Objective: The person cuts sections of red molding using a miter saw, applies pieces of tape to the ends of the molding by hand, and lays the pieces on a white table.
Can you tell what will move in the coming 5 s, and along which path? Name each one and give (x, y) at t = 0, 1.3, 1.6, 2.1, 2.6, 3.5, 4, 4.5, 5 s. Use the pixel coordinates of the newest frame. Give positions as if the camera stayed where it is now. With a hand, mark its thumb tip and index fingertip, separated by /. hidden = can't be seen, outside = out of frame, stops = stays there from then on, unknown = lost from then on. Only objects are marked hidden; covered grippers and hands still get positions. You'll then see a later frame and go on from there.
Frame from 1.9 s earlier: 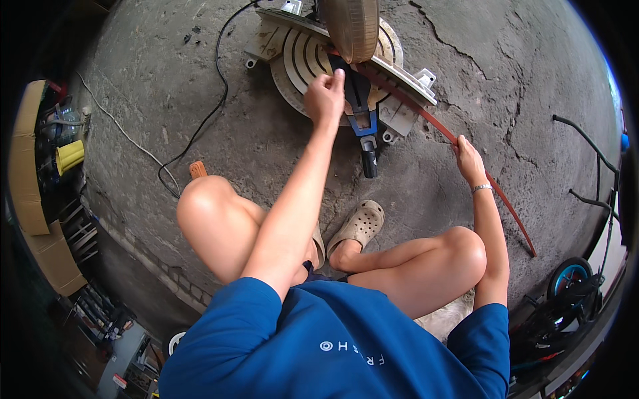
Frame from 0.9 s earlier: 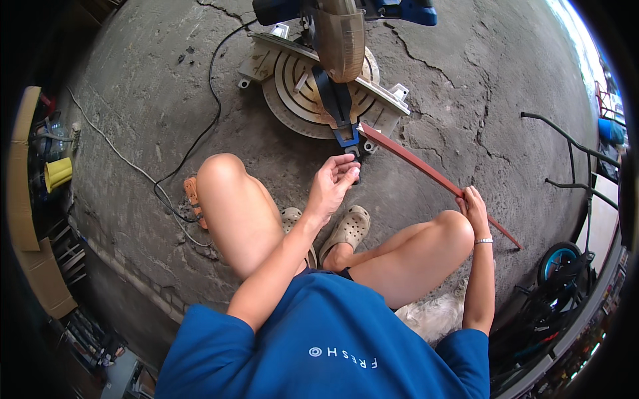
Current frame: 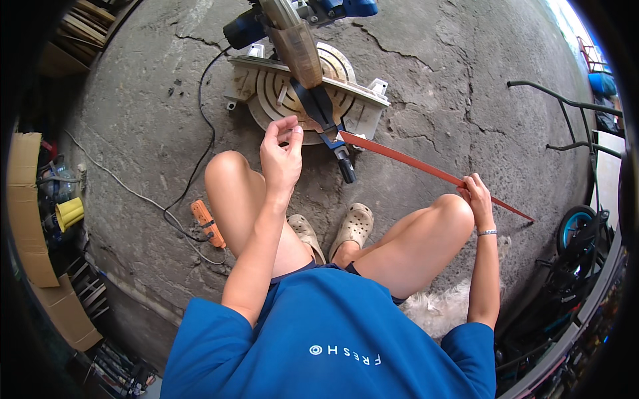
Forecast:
long red molding strip: (447, 178) (448, 173) (456, 174) (459, 169) (453, 166) (467, 177) (467, 180) (467, 182) (463, 187)
piece of masking tape: (339, 137) (342, 136) (350, 135) (352, 127) (349, 137) (346, 128) (346, 113) (349, 123) (335, 109)
left hand: (298, 126)/(298, 124) (328, 134)/(338, 124) (357, 149)/(364, 132) (366, 141)/(369, 139) (341, 143)/(343, 146) (359, 139)/(345, 125) (351, 124)/(348, 131) (353, 130)/(349, 137) (343, 128)/(342, 136)
right hand: (460, 189)/(465, 182) (466, 176)/(472, 183) (476, 173)/(480, 184) (479, 167)/(482, 180) (478, 168)/(479, 181) (490, 175)/(489, 188) (493, 177)/(490, 192) (493, 180)/(491, 193) (487, 183)/(487, 193)

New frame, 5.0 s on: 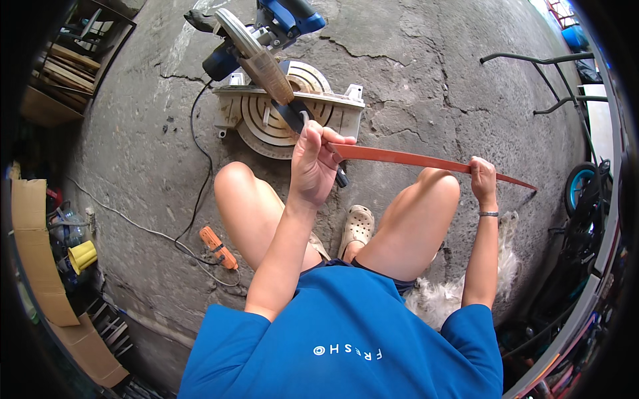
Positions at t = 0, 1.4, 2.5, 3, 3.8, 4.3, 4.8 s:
long red molding strip: (444, 165) (437, 163) hidden hidden (548, 392) (525, 340) (553, 286)
small molding offcut: (267, 115) (256, 121) (105, 246) hidden hidden (618, 189) (620, 203)
left hand: (313, 132)/(316, 140) (259, 122)/(255, 120) (102, 252)/(102, 250) unknown
right hand: (472, 158)/(476, 169) (453, 154)/(468, 158) unknown

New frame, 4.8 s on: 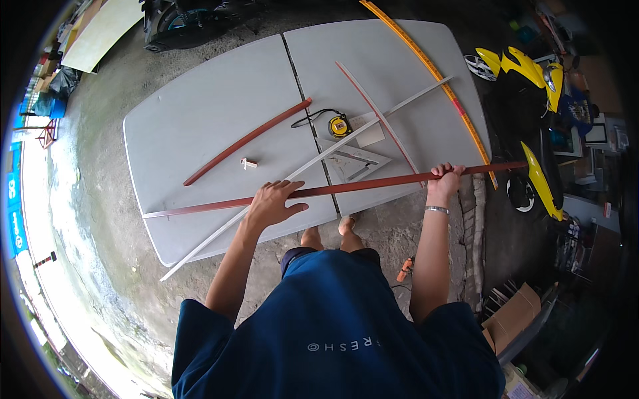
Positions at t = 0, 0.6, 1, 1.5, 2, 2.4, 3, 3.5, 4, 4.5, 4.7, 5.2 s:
long red molding strip: (349, 187) (314, 146) (320, 141) (296, 154) (296, 154) (296, 154) (296, 154) (315, 131) (316, 135) (323, 116) (314, 114) (317, 128)
long red molding strip with white underside: (315, 161) (315, 161) (315, 161) (315, 161) (315, 161) (315, 161) (315, 161) (315, 161) (315, 161) (315, 161) (315, 161) (329, 156)
short red molding strip: (382, 118) (381, 115) (424, 231) (368, 202) (194, 234) (232, 300) (300, 301) (345, 374) (344, 372) (340, 363) (340, 361) (344, 359)
short red molding strip: (247, 139) (247, 139) (247, 139) (247, 139) (238, 144) (238, 132) (306, 295) (344, 362) (345, 360) (342, 352) stops
left hand: (305, 206)/(301, 183) (284, 166)/(278, 159) (287, 164)/(284, 157) (376, 207)/(375, 179) (207, 247)/(218, 250) (229, 303)/(232, 292) (324, 298)/(323, 294) (340, 370)/(340, 364) (343, 365)/(343, 359) (339, 355)/(341, 351) (340, 352)/(341, 348) (343, 345)/(345, 347)
right hand: (464, 165)/(454, 166) (414, 165)/(420, 161) (428, 278)/(431, 281) (411, 226)/(424, 226) (297, 119)/(293, 106) (280, 114)/(280, 106) (374, 267)/(367, 262) (376, 131)/(369, 120) (371, 123)/(364, 114) (369, 96)/(366, 91) (362, 91)/(360, 85) (376, 130)/(376, 119)

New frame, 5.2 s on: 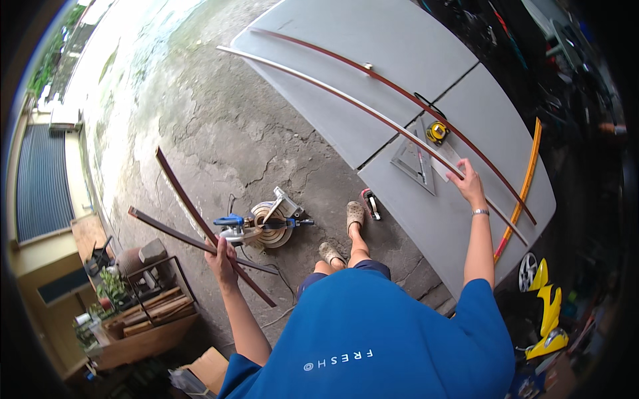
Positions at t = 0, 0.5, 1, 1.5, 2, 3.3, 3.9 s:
long red molding strip with white underside: (409, 135) (328, 192) (328, 211) (357, 205) (362, 193) (350, 210) (350, 210)
short red molding strip: (205, 247) (213, 276) (270, 275) (307, 224) (327, 213) (299, 225) (304, 223)
short red molding strip: (214, 239) (214, 268) (265, 264) (305, 219) (327, 206) (331, 216) (331, 216)
left hand: (221, 236)/(220, 240) (227, 267)/(226, 269) (275, 282)/(271, 283) (309, 228)/(307, 227) (330, 213)/(328, 212) (298, 219)/(306, 218) (306, 222)/(309, 225)
right hand: (449, 171)/(458, 168) (347, 242)/(356, 243) (342, 244)/(349, 248) (362, 225)/(368, 228) (372, 226)/(377, 225) (390, 210)/(393, 211) (385, 208)/(384, 209)

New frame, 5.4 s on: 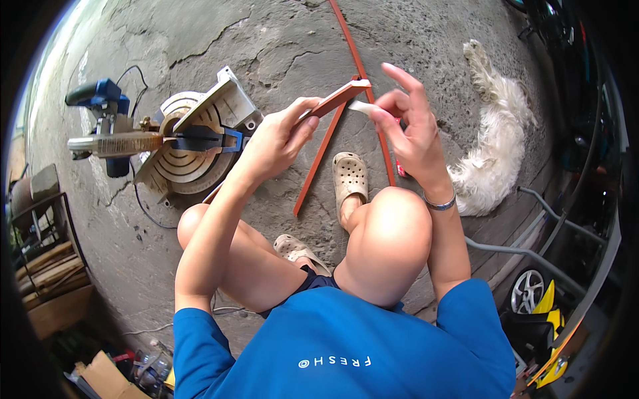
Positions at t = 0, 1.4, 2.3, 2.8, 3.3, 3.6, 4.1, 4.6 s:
short red molding strip: (290, 125) (255, 129) (261, 111) (248, 86) (257, 104) (251, 88) (246, 90) (250, 84)
piece of masking tape: (361, 107) (296, 78) (298, 43) (172, 72) (189, 152) (186, 138) (186, 142) hidden
left hand: (314, 120)/(322, 97) (284, 115)/(294, 82) (278, 87)/(285, 43) (205, 87)/(202, 67) (223, 123)/(233, 126) (221, 108)/(229, 107) (220, 108)/(228, 104) (221, 105)/(236, 98)
right hand: (379, 111)/(386, 75) (308, 78)/(309, 45) (322, 32)/(297, 34) (307, 139)/(296, 107) (286, 94)/(279, 88) (268, 80)/(261, 75) (140, 45)/(145, 37) (92, 97)/(97, 87)

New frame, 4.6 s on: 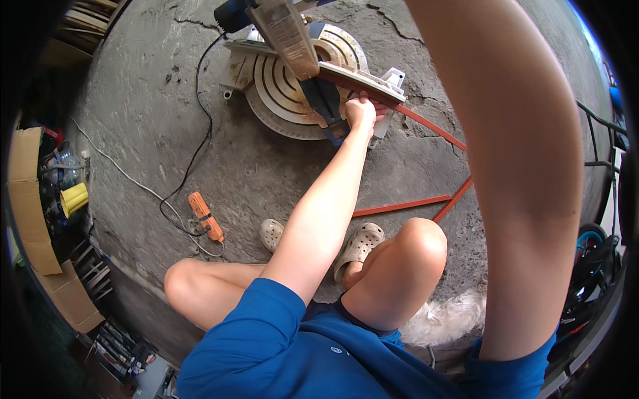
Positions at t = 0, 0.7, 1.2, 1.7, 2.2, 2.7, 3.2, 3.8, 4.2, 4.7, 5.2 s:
short red molding strip: (399, 108) (396, 105) (439, 129) (432, 126) (426, 122) (427, 123) (429, 124) (429, 124) stops
blue and silver miter saw: (305, 62) (302, 57) (318, 60) (321, 77) (320, 81) (321, 85) stops
left hand: (363, 89)/(378, 99) (371, 94)/(376, 100) (379, 91)/(387, 97) (376, 91)/(384, 97) (372, 90)/(380, 95) (374, 89)/(382, 94) (377, 89)/(384, 94) stops
right hand: outside outside outside (392, 6)/(378, 1) (394, 29)/(384, 21) (395, 37)/(383, 29) (396, 45)/(384, 35) (398, 51)/(386, 40) (398, 56)/(386, 44) (398, 65)/(386, 53) (399, 71)/(386, 59)

